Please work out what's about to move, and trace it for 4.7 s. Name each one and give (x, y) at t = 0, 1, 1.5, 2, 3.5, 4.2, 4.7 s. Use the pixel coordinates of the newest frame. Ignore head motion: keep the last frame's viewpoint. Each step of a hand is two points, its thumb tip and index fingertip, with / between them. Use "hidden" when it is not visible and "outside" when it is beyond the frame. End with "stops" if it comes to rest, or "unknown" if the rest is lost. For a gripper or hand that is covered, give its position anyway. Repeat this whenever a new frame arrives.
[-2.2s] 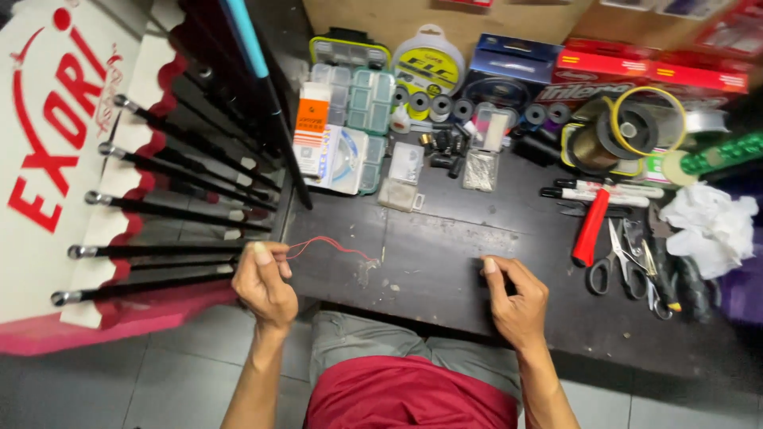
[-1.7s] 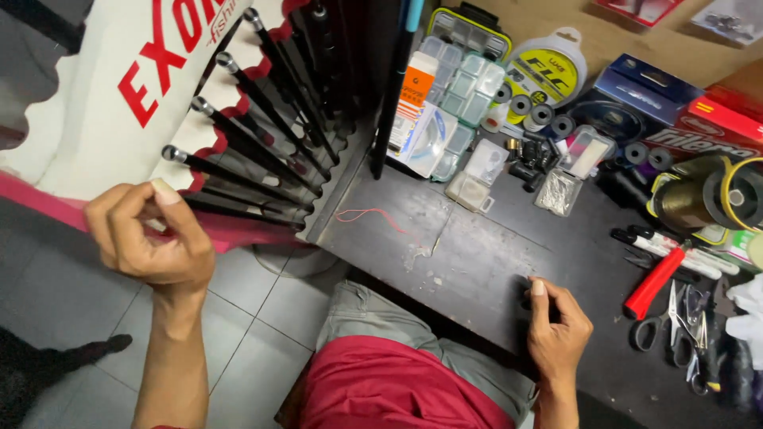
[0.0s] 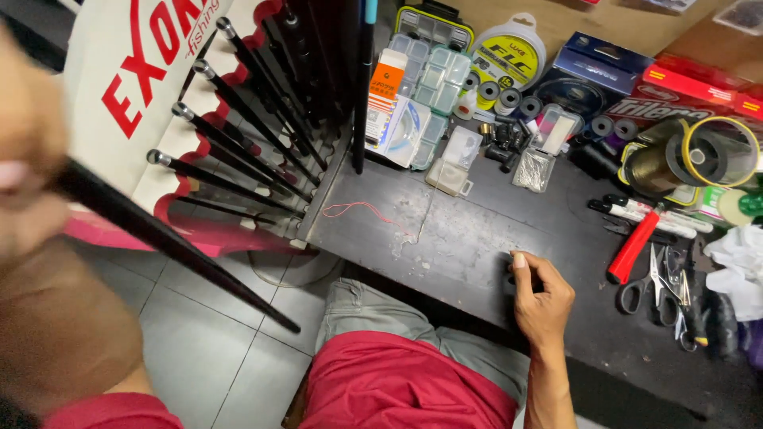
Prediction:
black telescopic fishing rod: (131, 220) (491, 286) (487, 259) (489, 249) (485, 268) (477, 274) (469, 279)
silver rod cap: hidden (658, 175) (627, 168) (611, 179) (670, 172) (612, 166) (579, 163)
left hand: (37, 56)/(61, 98) (641, 201)/(638, 203) (594, 171)/(607, 199) (597, 174)/(592, 205) (591, 200)/(616, 193) (595, 213)/(612, 204) (598, 222)/(616, 212)
right hand: (520, 258)/(512, 257) (481, 287)/(452, 299) (657, 184)/(628, 173) (628, 175)/(596, 168) (692, 172)/(673, 155) (603, 171)/(614, 166) (574, 167)/(584, 154)

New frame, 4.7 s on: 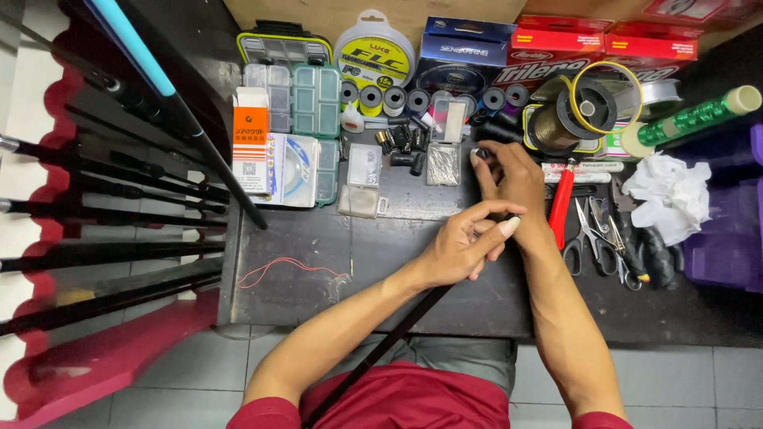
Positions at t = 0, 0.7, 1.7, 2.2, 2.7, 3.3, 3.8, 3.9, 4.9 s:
black telescopic fishing rod: (403, 327) (402, 323) (387, 316) (389, 301) (401, 315) (400, 404) (397, 416) (397, 416) (374, 423)
silver rod cap: (479, 154) (468, 139) hidden hidden hidden hidden hidden hidden hidden
left hand: (509, 225)/(524, 207) (509, 225)/(523, 208) (493, 213)/(508, 195) (474, 194)/(489, 206) (472, 188)/(485, 199) (449, 292)/(463, 295) (438, 310)/(453, 301) stops
right hand: (476, 159)/(481, 144) (472, 145)/(474, 131) (454, 126)/(447, 123) (528, 173)/(491, 166) (497, 176)/(478, 175) (456, 285)/(445, 280) (449, 299)/(437, 293) (450, 298)/(438, 292) (473, 270)/(465, 268)

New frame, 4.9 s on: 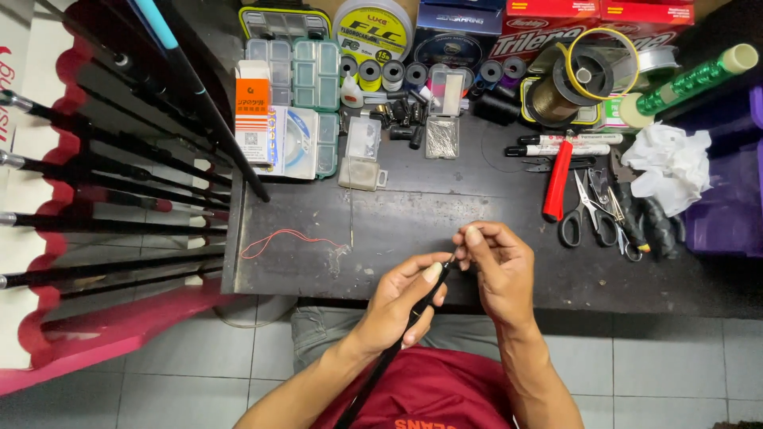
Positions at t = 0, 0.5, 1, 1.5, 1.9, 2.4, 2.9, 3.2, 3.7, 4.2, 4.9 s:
black telescopic fishing rod: (373, 377) (326, 378) (306, 364) (299, 367) (313, 353) hidden hidden hidden (460, 244) (464, 239) (451, 255)
left hand: (432, 271)/(453, 256) (386, 342)/(390, 342) (335, 357)/(336, 347) (324, 374)/(315, 358) (355, 345)/(363, 332) (480, 279)/(496, 300) (472, 268)/(470, 264) (459, 263)/(464, 251) (453, 255)/(458, 240) (456, 253)/(463, 237) (461, 225)/(469, 234)
right hand: (471, 231)/(463, 231) (522, 212)/(516, 207) (530, 184)/(535, 177) (528, 199)/(530, 194) (516, 232)/(527, 228) (482, 305)/(495, 308) (484, 265)/(485, 260) (471, 256)/(477, 248) (467, 252)/(493, 248) (471, 251)/(497, 255) (442, 271)/(468, 261)

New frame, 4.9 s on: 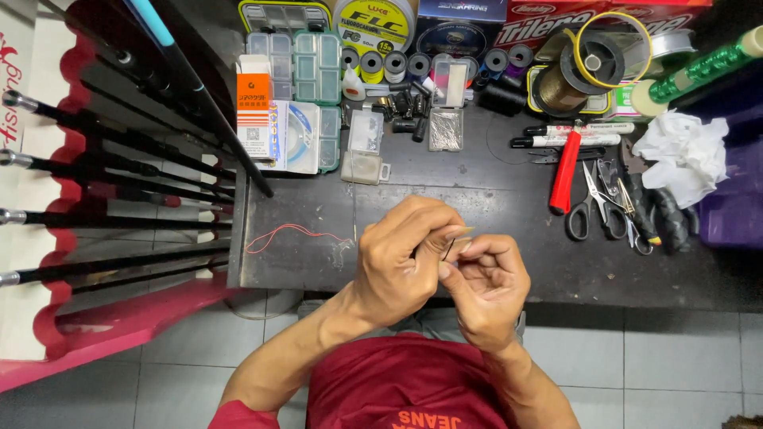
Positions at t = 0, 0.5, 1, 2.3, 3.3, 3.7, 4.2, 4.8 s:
black telescopic fishing rod: (448, 249) (310, 350) (309, 338) (315, 324) (313, 340) (304, 346) (307, 352) (303, 365)
left hand: (455, 220)/(463, 228) outside/(553, 402) (544, 418)/(573, 387) (345, 224)/(356, 234) (362, 410)/outside (411, 298)/(411, 263) (401, 298)/(414, 292) (398, 306)/(414, 298)
right hand: (441, 265)/(468, 255) (450, 253)/(471, 232) (444, 252)/(466, 236) (443, 252)/(466, 236) (448, 244)/(469, 227) (459, 244)/(471, 230) (499, 232)/(498, 227) (510, 228)/(510, 235)

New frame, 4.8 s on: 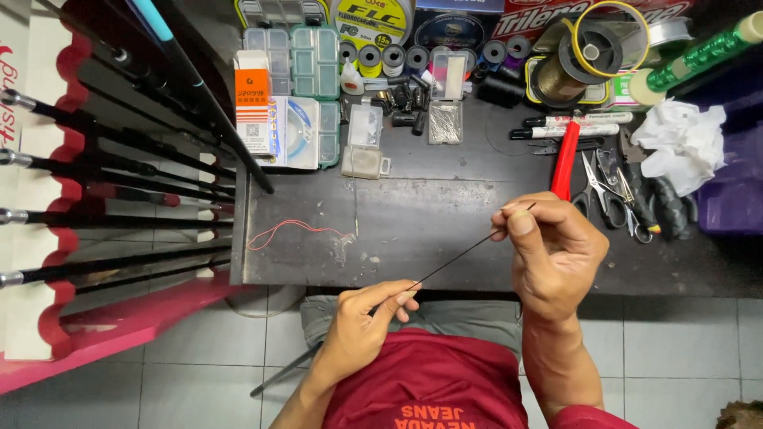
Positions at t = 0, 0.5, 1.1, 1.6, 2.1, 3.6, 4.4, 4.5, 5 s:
black telescopic fishing rod: (310, 354) (305, 350) (293, 357) (290, 362) (303, 354) (440, 301) (425, 279) (425, 278) (419, 273)
left hand: (404, 295)/(419, 287) (273, 353)/(277, 335) (291, 372)/(270, 348) (285, 377)/(290, 374) (303, 361)/(303, 358) (456, 303)/(438, 325) (448, 268)/(438, 294) (449, 267)/(437, 290) (443, 258)/(446, 265)
right hand: (516, 213)/(516, 220) (487, 231)/(482, 229) (483, 249)/(477, 242) (420, 226)/(417, 225) (383, 255)/(378, 251) (542, 239)/(469, 246) (431, 288)/(422, 286) (433, 283)/(430, 286) (472, 272)/(464, 285)

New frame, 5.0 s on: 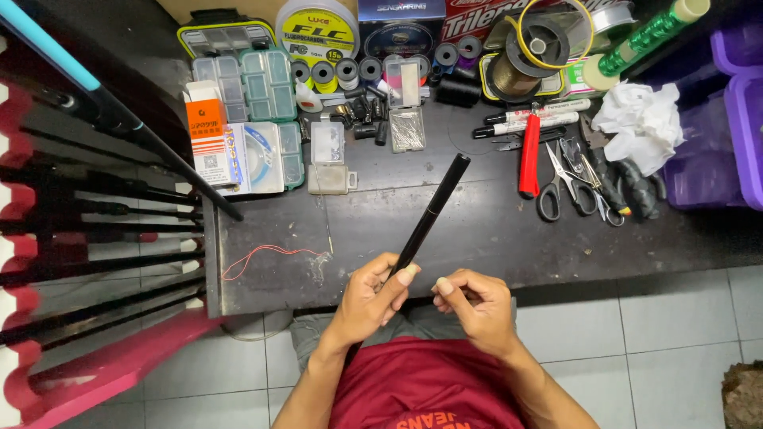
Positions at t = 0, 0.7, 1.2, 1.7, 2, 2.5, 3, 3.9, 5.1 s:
black telescopic fishing rod: (386, 290) (373, 290) (373, 282) (375, 285) (374, 286) (371, 279) (363, 265) (350, 237) (342, 204)
thin yellow tape roll: (556, 32) (556, 32) (556, 32) (553, 31) (578, 11) (446, 97) (429, 98) (508, 42) (490, 97)
left hand: (408, 272)/(414, 278) (397, 260)/(403, 271) (392, 261)/(403, 265) (393, 266)/(405, 260) (394, 267)/(399, 270) (381, 251)/(393, 275) (376, 226)/(396, 228) (423, 94)/(445, 112) (421, 55)/(452, 105)
right hand: (440, 282)/(435, 295) (425, 274)/(423, 291) (493, 176)/(492, 180) (521, 51)/(531, 55) (546, 48)/(552, 52) (470, 117)/(446, 121) (407, 134)/(452, 116) (550, 32)/(525, 35) (479, 73)/(474, 81)

